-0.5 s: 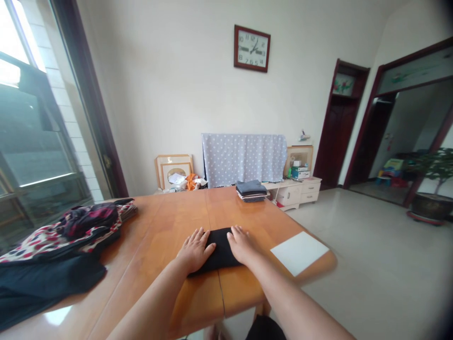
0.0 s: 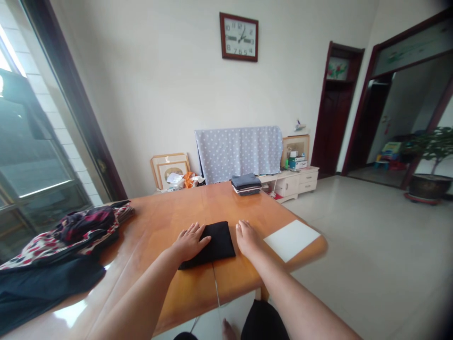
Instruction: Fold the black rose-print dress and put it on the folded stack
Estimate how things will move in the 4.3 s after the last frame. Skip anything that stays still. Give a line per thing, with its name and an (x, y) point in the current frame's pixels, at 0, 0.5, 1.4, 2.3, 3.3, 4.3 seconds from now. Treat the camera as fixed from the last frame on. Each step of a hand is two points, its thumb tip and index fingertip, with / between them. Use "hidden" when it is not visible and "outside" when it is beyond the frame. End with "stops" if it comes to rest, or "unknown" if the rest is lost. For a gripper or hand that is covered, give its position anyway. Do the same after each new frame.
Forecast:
folded black garment: (211, 244) (211, 244) (211, 244) (208, 245) (207, 245) (231, 194)
left hand: (210, 236)/(205, 225) (216, 234)/(213, 224) (202, 224)/(201, 218) (196, 230)/(195, 226) (194, 247)/(189, 241) (217, 191)/(215, 183)
right hand: (239, 226)/(238, 221) (237, 227)/(237, 223) (236, 228)/(236, 226) (237, 232)/(237, 226) (222, 243)/(226, 243) (244, 189)/(244, 186)

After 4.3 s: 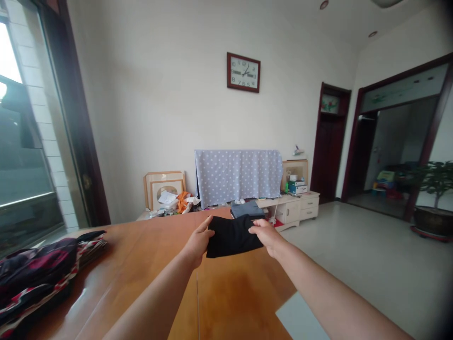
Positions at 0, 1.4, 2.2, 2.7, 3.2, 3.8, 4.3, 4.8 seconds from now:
folded black garment: (234, 236) (248, 206) (249, 206) (246, 208) stops
left hand: (216, 233)/(214, 219) (240, 206)/(238, 200) (237, 204)/(237, 202) (244, 204)/(244, 203) (244, 207)/(244, 208) (244, 207)/(244, 207) (232, 212)/(232, 214) (221, 243)/(221, 247)

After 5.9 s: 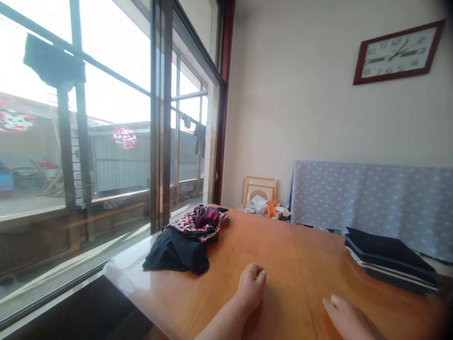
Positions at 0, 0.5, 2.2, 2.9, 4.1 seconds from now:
loose dark navy garment: (177, 252) (177, 252) (185, 257) (228, 292) (246, 285)
left hand: (268, 274)/(267, 278) (266, 276)/(266, 281) (228, 278)/(230, 277) (300, 317)/(305, 321) (279, 306)/(276, 295)
right hand: (322, 295)/(338, 313) (299, 285)/(306, 301) (297, 287)/(306, 302) (287, 306)/(288, 308) (336, 271)/(330, 278)

